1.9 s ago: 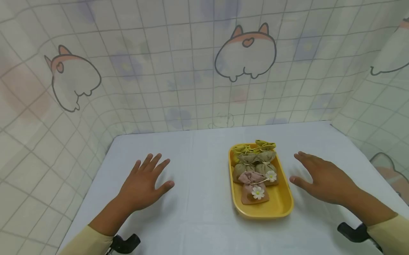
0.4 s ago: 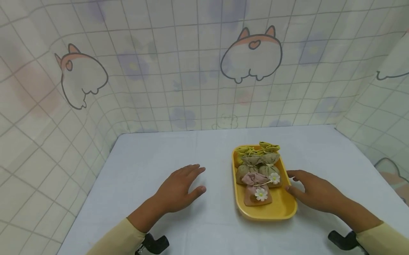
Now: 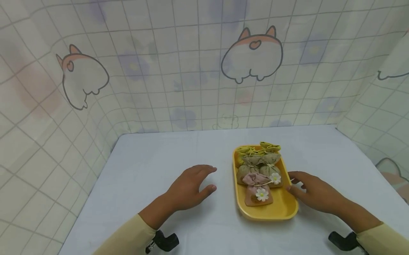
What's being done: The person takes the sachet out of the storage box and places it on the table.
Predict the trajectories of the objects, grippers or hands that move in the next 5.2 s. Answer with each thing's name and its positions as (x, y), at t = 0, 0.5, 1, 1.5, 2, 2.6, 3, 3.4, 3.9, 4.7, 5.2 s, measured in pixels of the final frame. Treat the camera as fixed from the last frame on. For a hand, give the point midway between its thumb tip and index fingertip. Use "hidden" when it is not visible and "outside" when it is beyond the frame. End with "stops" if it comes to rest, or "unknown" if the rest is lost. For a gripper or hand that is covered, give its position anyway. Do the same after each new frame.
pink sachet with white flower: (258, 191) (258, 191) (258, 191) (258, 191) (258, 191) (258, 191) (259, 193) (255, 192) (253, 183) (233, 168) (218, 164)
left hand: (215, 176) (225, 177) (232, 178) (237, 179) (241, 178) (244, 181) (246, 182) (247, 180) (246, 171) (228, 155) (213, 151)

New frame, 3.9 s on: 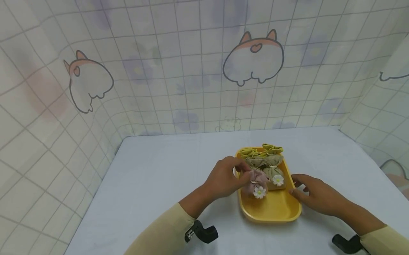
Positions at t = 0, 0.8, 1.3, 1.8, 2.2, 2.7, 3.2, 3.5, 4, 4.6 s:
pink sachet with white flower: (256, 184) (235, 169) (219, 165) (201, 163) (191, 163) (181, 164) (173, 165) (169, 166) (166, 166) (160, 173)
left hand: (249, 172) (230, 156) (215, 153) (197, 151) (187, 152) (178, 152) (170, 153) (166, 154) (162, 154) (160, 153)

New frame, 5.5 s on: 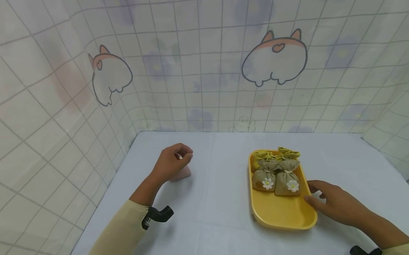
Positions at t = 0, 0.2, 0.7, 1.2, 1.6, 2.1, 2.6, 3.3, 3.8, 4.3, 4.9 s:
left hand: (192, 154) (196, 155) (206, 158) (215, 159) (222, 160) (230, 162) (238, 165) (245, 165) (248, 164) (252, 164) (254, 163)

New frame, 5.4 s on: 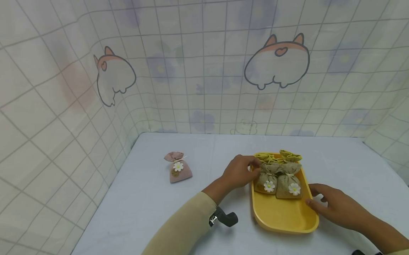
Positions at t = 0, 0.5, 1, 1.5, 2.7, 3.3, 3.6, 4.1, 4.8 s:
beige sachet with white flower: (266, 181) (267, 182) (268, 181) (267, 168) (232, 160) (219, 159) (214, 159) (208, 160) (205, 169)
left hand: (258, 166) (258, 169) (259, 168) (257, 156) (228, 147) (214, 146) (208, 146) (202, 148) (198, 150)

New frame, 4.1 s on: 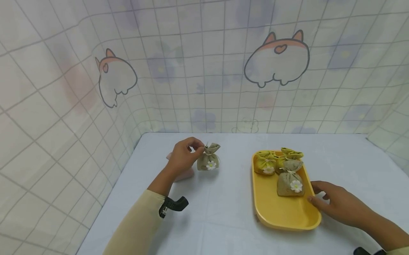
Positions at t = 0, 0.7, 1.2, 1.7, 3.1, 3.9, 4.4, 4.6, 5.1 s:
beige sachet with white flower: (208, 159) (204, 166) stops
left hand: (203, 147) (199, 149) (208, 149) (218, 152) (249, 161) (262, 167) (270, 167) (273, 168) (277, 168)

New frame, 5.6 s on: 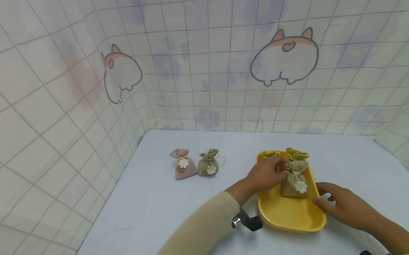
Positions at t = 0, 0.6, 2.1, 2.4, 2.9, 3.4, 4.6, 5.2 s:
beige sachet with white flower: (295, 182) (296, 182) (292, 180) (288, 173) (280, 165) (268, 160) (238, 156) (233, 157)
left hand: (285, 166) (288, 165) (287, 167) (282, 161) (274, 153) (265, 146) (234, 144) (230, 145)

